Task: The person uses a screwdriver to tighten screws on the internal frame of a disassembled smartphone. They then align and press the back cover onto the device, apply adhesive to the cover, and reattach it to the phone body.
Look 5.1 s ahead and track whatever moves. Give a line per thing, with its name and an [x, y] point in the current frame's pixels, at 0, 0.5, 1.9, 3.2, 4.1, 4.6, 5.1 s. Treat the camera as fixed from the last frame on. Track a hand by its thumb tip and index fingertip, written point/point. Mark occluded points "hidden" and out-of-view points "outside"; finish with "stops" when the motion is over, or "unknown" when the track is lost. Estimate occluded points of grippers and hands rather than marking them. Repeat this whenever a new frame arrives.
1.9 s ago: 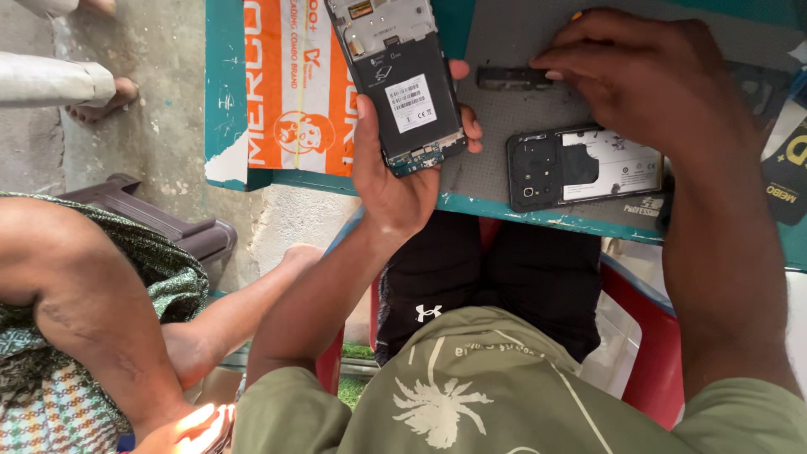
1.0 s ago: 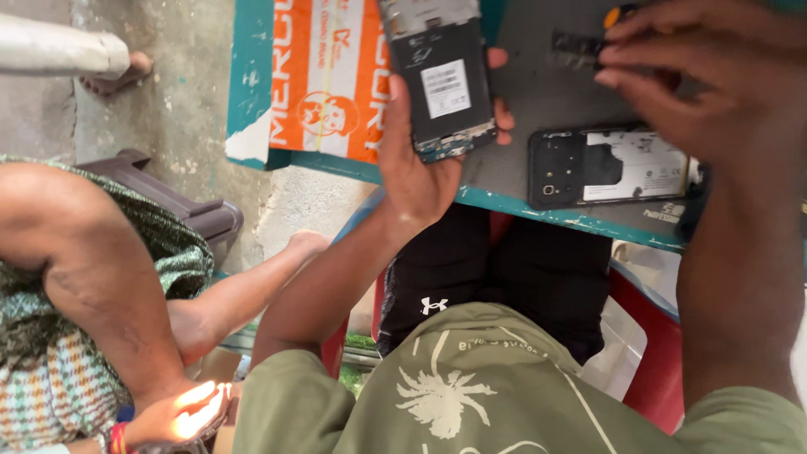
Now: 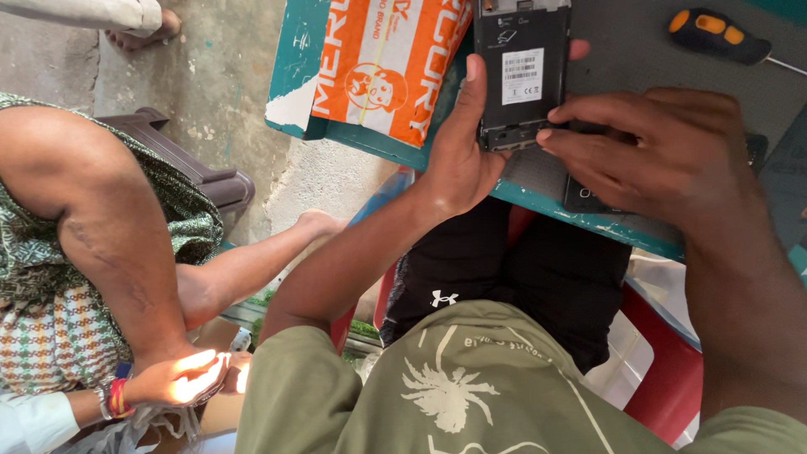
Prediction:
opened smartphone body with white label: [523, 50] [524, 49] [529, 55] [528, 57] [534, 62] [541, 79] [536, 67]
small black plastic cover strip: [517, 134] [520, 129] [518, 136] [518, 138] [518, 144] [537, 140] [559, 145]
left hand: [464, 63]/[546, 59] [466, 60]/[545, 58] [472, 67]/[554, 63] [475, 71]/[558, 58] [530, 106]/[572, 88] [511, 111]/[561, 114] [544, 138]/[581, 101]
right hand: [557, 146]/[548, 137] [571, 133]/[575, 125] [568, 152]/[542, 141] [560, 149]/[534, 141] [563, 156]/[559, 141] [576, 141]/[579, 130] [683, 92]/[692, 72]

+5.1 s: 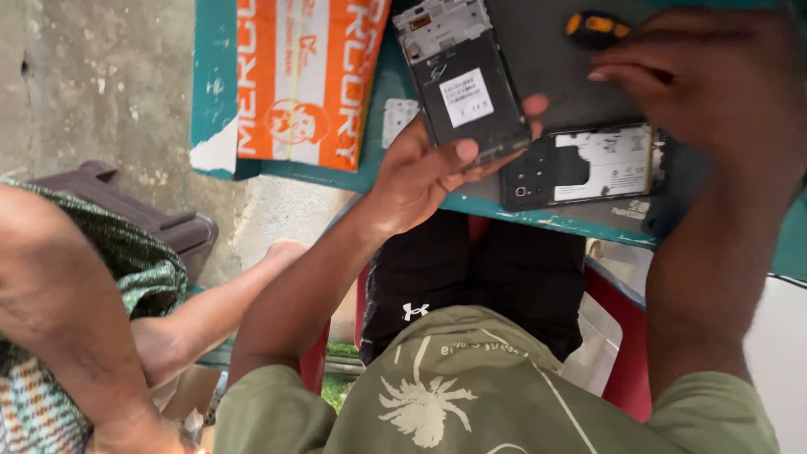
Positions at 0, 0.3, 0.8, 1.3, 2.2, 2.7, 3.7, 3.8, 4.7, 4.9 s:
opened smartphone body with white label: [459, 76] [462, 76] [430, 59] [443, 54] [443, 58] [439, 57] [410, 61] stops
small black plastic cover strip: [496, 148] [512, 147] [496, 113] [498, 114] [498, 116] [498, 112] [481, 105] [479, 105] [486, 111] [481, 113]
left hand: [476, 145]/[508, 103] [490, 158]/[504, 100] [479, 132]/[472, 70] [481, 132]/[476, 87] [478, 129]/[479, 84] [479, 132]/[478, 78] [462, 123]/[456, 86] [459, 126]/[451, 84] [469, 129]/[458, 87] [466, 130]/[455, 89]
right hand: [608, 81]/[613, 61] [591, 103]/[587, 80] [570, 94]/[568, 79] [517, 129]/[523, 113] [527, 137]/[512, 119] [586, 69]/[585, 61] [557, 94]/[557, 79] [552, 96]/[542, 83] [513, 82]/[529, 75] [530, 83]/[543, 71]

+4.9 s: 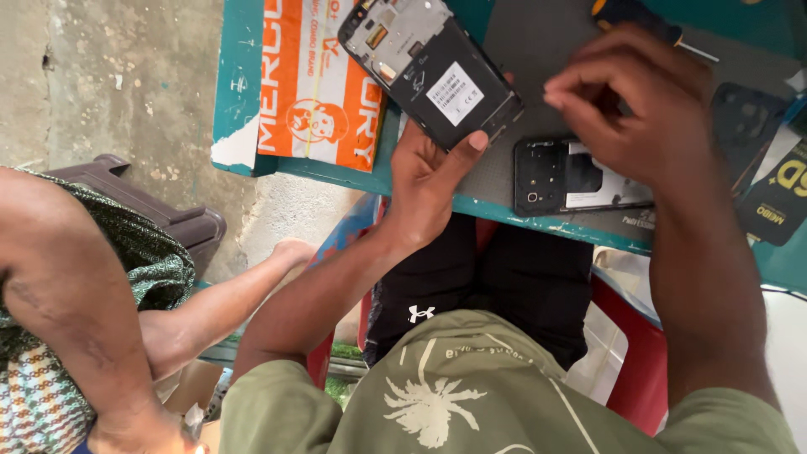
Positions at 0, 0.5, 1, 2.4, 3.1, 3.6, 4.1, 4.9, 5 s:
opened smartphone body with white label: [431, 69] [442, 73] [442, 71] [440, 72] [394, 81] [426, 69] [432, 66] [439, 67] [440, 65]
small black plastic cover strip: [497, 121] [504, 126] [505, 123] [504, 124] [472, 119] [495, 119] stops
left hand: [482, 137]/[471, 97] [489, 139]/[488, 94] [489, 137]/[485, 93] [482, 136]/[484, 87] [457, 135]/[439, 96] [455, 124]/[464, 98] [459, 120]/[478, 90] [463, 123]/[483, 97] [465, 116]/[484, 112]
right hand: [546, 94]/[560, 82] [531, 114]/[539, 100] [538, 116]/[540, 101] [544, 113]/[544, 99] [517, 89]/[521, 65] [516, 81]/[531, 62] [513, 150]/[510, 134] stops

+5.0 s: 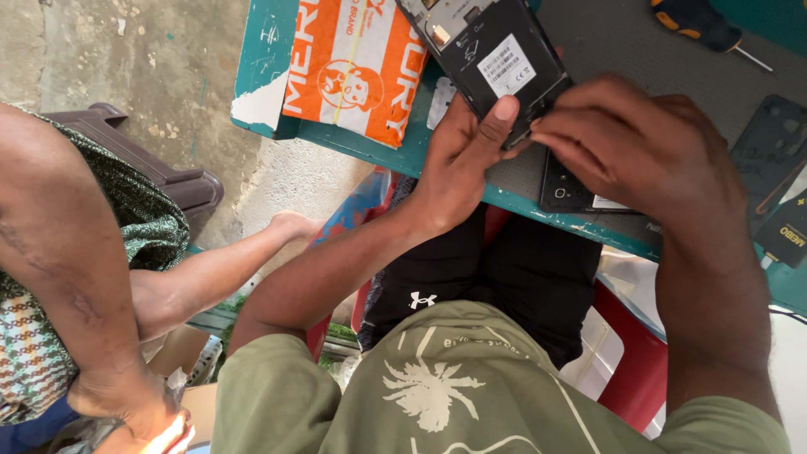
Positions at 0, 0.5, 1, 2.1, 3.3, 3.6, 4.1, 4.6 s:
opened smartphone body with white label: [485, 47] [486, 46] [489, 52] [493, 61] [504, 62] [506, 65] [511, 66] [516, 69]
small black plastic cover strip: [540, 107] [541, 109] [546, 114] [547, 127] [552, 133] [552, 136] [555, 138] [555, 142]
black and orange screwdriver: [701, 23] [701, 23] [692, 19] [747, 104] [720, 127] [719, 126] [717, 143] [716, 134]
left hand: [507, 103]/[522, 101] [502, 104]/[518, 78] [518, 117]/[527, 79] [520, 128]/[530, 92] [525, 131]/[537, 90] [523, 133]/[537, 94] [527, 134]/[543, 99] [528, 137]/[546, 100]
right hand: [547, 141]/[552, 123] [550, 142]/[545, 130] [678, 44]/[711, 8] [645, 118]/[699, 71] [611, 136]/[673, 89] [606, 149]/outside [613, 159]/[665, 121] [612, 163]/[753, 93]

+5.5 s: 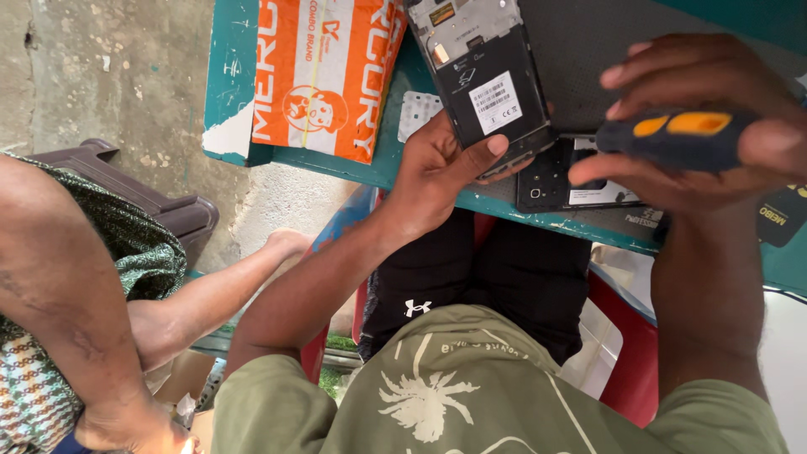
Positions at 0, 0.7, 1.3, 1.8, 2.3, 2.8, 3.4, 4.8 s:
black and orange screwdriver: [662, 139] [662, 136] [671, 128] [669, 138] [670, 122] [663, 133] [670, 139] [701, 111]
right hand: [569, 156]/[640, 85] [579, 166]/[612, 132] [584, 172]/[766, 97] [580, 158]/[738, 78] [581, 149]/[648, 94] [578, 168]/[711, 99] [592, 191]/[730, 119] [615, 145]/[798, 76]

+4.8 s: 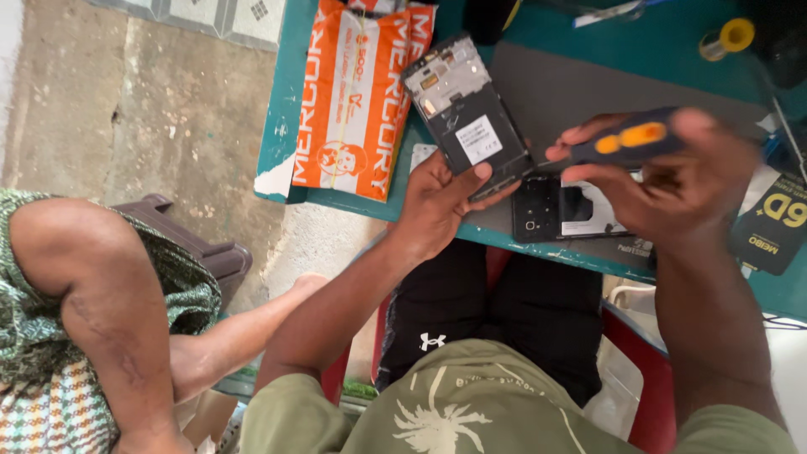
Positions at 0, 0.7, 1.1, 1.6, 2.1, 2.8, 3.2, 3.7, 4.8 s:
black and orange screwdriver: [622, 143] [606, 163] [604, 169] [599, 166] [564, 175] [573, 172] [570, 171] [567, 170] [564, 179]
right hand: [573, 173]/[662, 114] [656, 150]/[575, 161] [647, 162]/[579, 160] [625, 174]/[580, 154] [531, 187]/[568, 156] [534, 194]/[597, 146] [537, 185]/[579, 153] [529, 200]/[581, 150] [523, 192]/[533, 175]

